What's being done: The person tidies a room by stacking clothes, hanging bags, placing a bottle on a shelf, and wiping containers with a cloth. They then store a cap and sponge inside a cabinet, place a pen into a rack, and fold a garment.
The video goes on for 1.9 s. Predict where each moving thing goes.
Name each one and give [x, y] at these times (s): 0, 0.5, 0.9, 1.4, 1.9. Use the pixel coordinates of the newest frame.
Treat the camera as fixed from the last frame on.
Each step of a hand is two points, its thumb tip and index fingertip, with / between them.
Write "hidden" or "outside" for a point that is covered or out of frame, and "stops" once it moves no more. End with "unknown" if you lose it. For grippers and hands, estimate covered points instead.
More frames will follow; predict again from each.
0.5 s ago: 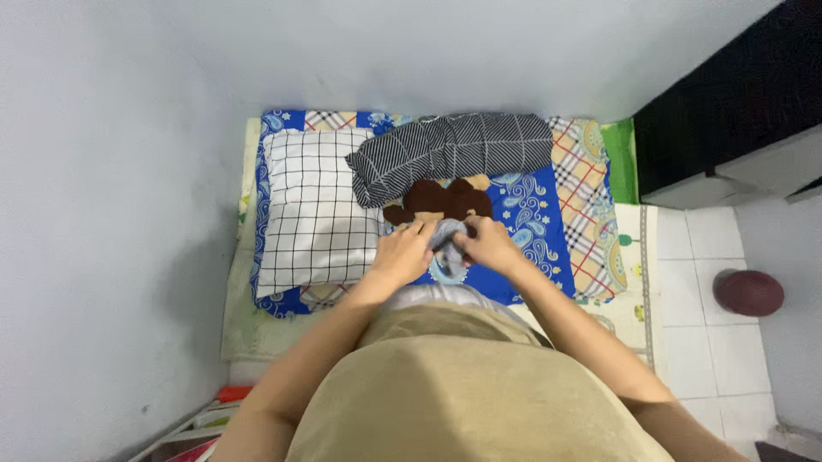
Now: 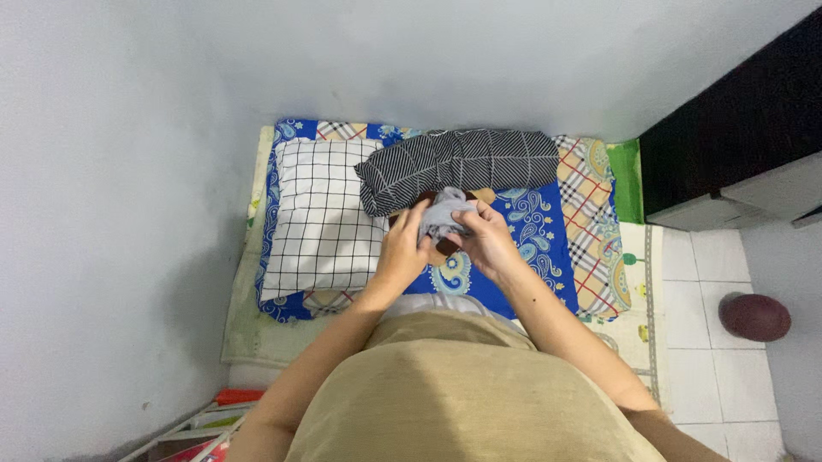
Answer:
grey cloth: [446, 214] [413, 204] [434, 208] [444, 207] [451, 203]
left hand: [428, 241]/[435, 203] [413, 216]/[412, 209] [420, 240]/[437, 214] [431, 216]/[430, 212] [447, 223]/[445, 206]
right hand: [458, 213]/[457, 207] [421, 231]/[442, 211] [440, 228]/[444, 193] [457, 217]/[451, 194] [467, 213]/[468, 191]

